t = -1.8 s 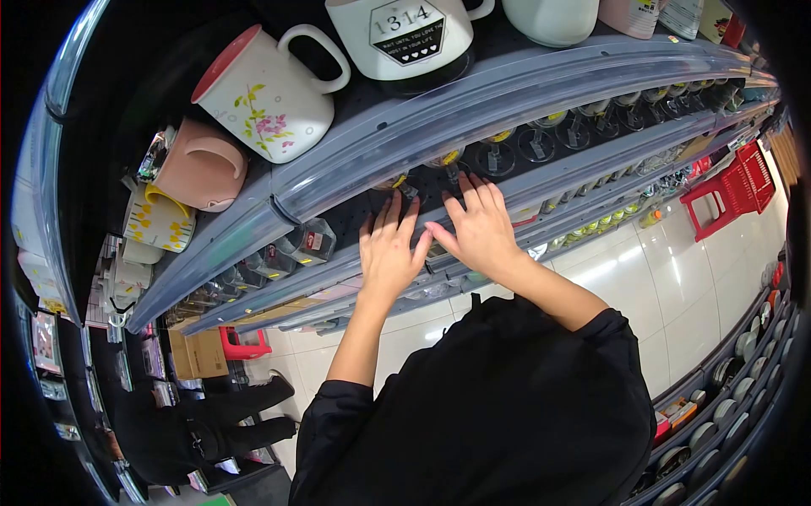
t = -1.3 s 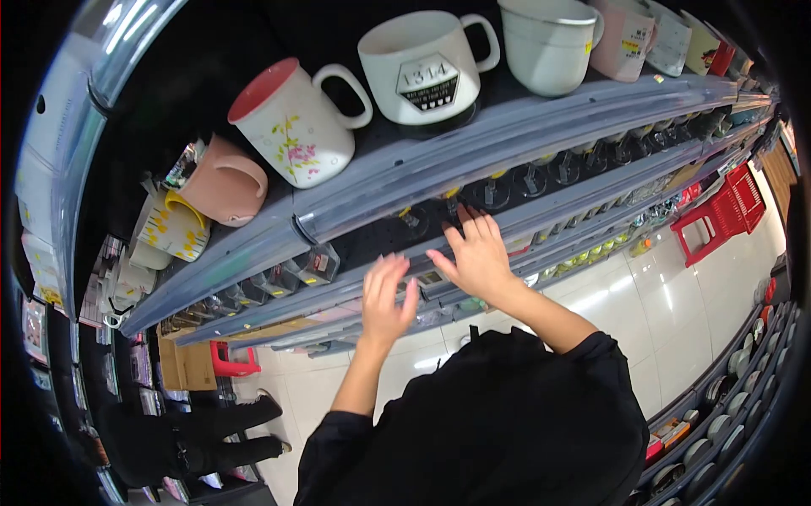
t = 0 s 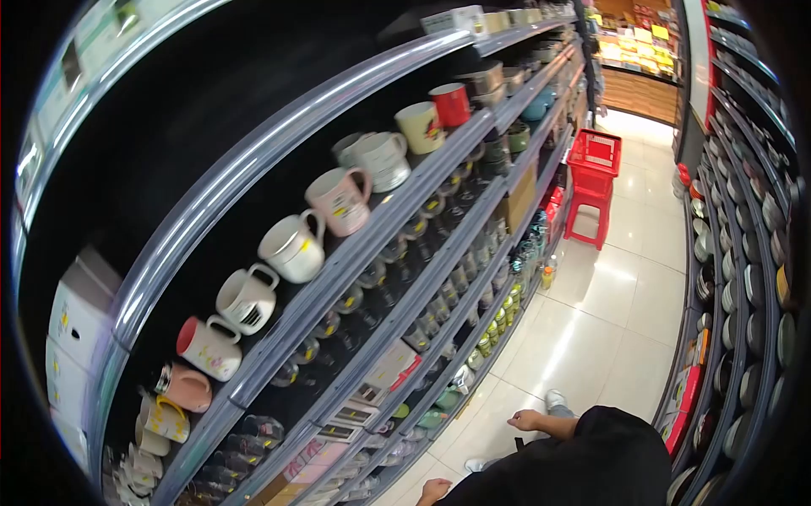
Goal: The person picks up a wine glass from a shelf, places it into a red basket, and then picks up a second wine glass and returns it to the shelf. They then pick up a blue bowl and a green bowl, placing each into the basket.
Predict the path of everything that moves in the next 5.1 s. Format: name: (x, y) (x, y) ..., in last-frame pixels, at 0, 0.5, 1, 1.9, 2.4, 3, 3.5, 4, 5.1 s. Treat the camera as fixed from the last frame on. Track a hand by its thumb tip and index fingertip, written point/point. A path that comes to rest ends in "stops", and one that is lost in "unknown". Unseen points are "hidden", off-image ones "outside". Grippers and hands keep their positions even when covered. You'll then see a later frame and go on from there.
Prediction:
left hand: (450, 481)/(449, 479) (559, 401)/(551, 407) (601, 324)/(594, 334) (555, 155)/(553, 154) (532, 151)/(521, 146) (526, 154)/(519, 153) stops
right hand: (506, 423)/(513, 421) (640, 356)/(640, 362) (654, 376)/(649, 379) (617, 229)/(617, 234) (600, 195)/(600, 199) (590, 170)/(587, 160) (597, 173)/(592, 168) (596, 174)/(592, 169) (568, 126)/(565, 122)

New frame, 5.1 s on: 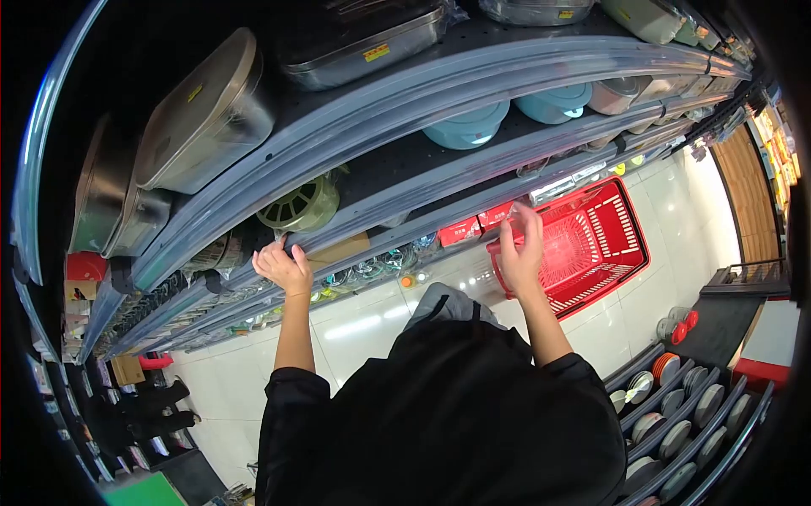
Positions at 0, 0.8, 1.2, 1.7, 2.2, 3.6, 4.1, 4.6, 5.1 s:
light blue lidded bowl: (465, 125) (463, 132) (464, 132) (500, 140) (588, 232) (545, 250) (549, 245) (543, 243) (539, 252)
right hand: (506, 226)/(517, 206) (447, 143)/(471, 95) (450, 143)/(471, 97) (493, 185)/(528, 129) (568, 272)/(611, 244) (534, 265)/(556, 247) (536, 259)/(561, 246) (527, 260)/(554, 246) (526, 272)/(558, 253)

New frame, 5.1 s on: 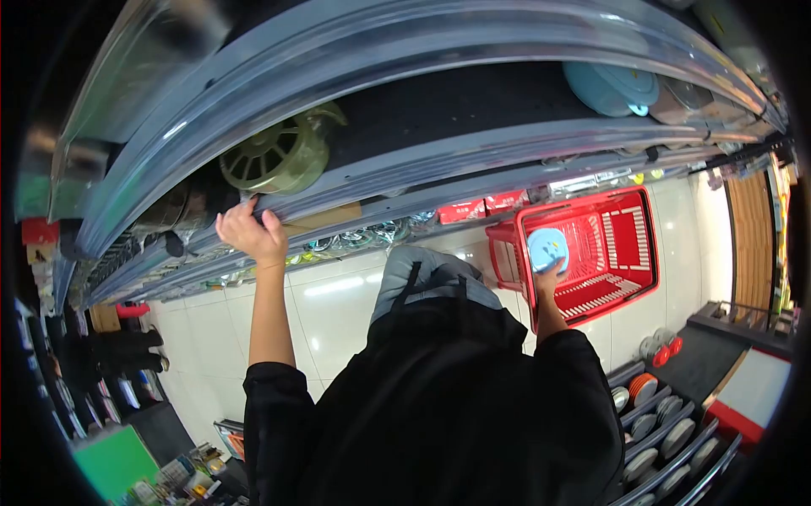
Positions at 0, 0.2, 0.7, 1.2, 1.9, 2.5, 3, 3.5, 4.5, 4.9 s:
green lidded bowl with handle: (275, 154) (275, 154) (275, 154) (275, 154) (275, 154) (275, 154) (275, 154) (275, 154) (284, 167) (287, 166)
right hand: (529, 269)/(567, 256) (529, 269)/(564, 259) (545, 267)/(562, 260) (560, 267)/(567, 260) (475, 253)/(476, 235) (360, 187)/(360, 157) (339, 138)/(346, 107) (321, 144)/(325, 104) (316, 100)/(323, 113) (318, 105)/(328, 127)

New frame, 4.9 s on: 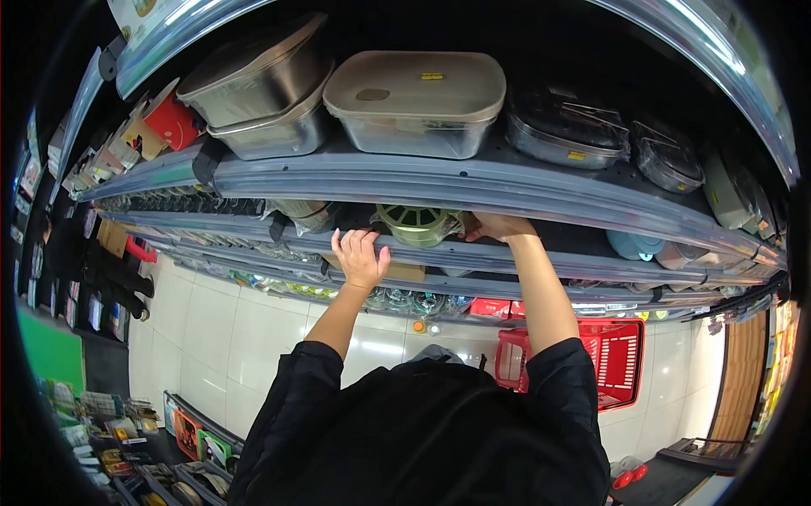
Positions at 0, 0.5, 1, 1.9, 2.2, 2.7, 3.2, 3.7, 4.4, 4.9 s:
green lidded bowl with handle: (418, 224) (417, 224) (415, 223) (492, 258) (556, 334) (580, 370) (571, 366) (562, 358) (558, 362) (554, 363)
right hand: (460, 196)/(456, 212) (459, 196)/(453, 216) (454, 198)/(450, 212) (544, 292)/(525, 271) (582, 368)/(572, 344) (581, 392)/(567, 384) (568, 374)/(560, 370) (556, 370)/(549, 368) (546, 377)/(547, 374) (545, 385)/(552, 386)

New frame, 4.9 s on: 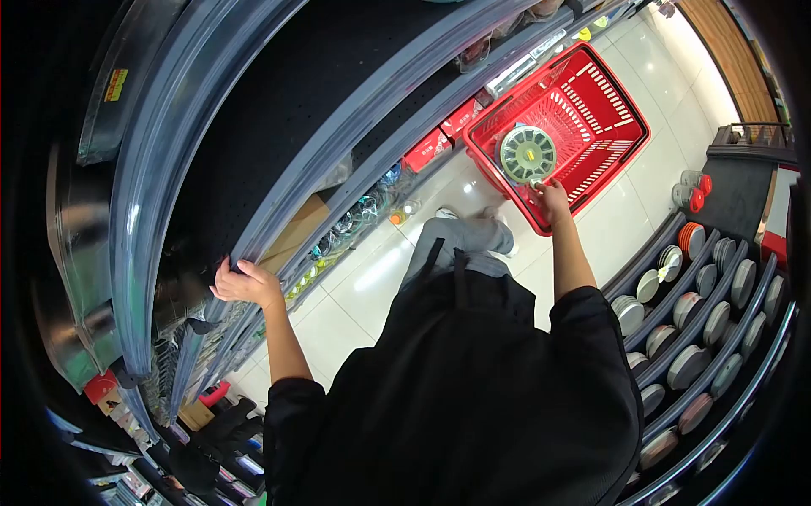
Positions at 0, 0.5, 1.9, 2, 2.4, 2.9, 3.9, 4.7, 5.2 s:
right hand: (537, 184)/(548, 177) (540, 188)/(545, 181) (509, 197)/(516, 188) (508, 199)/(516, 190) (507, 198)/(517, 190) (506, 198)/(516, 191) (508, 198)/(516, 192) (507, 197)/(514, 191) (509, 195)/(521, 194)

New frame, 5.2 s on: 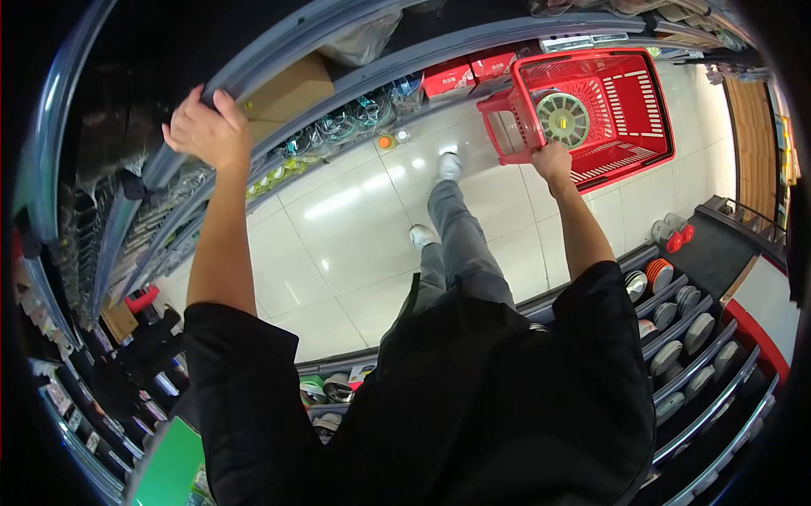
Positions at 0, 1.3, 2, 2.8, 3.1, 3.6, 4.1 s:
left hand: (221, 91)/(202, 87) (215, 94)/(195, 90) (215, 95)/(193, 94) (201, 112)/(168, 109) (102, 191)/(83, 213) (82, 201)/(104, 191) (77, 186)/(100, 171)

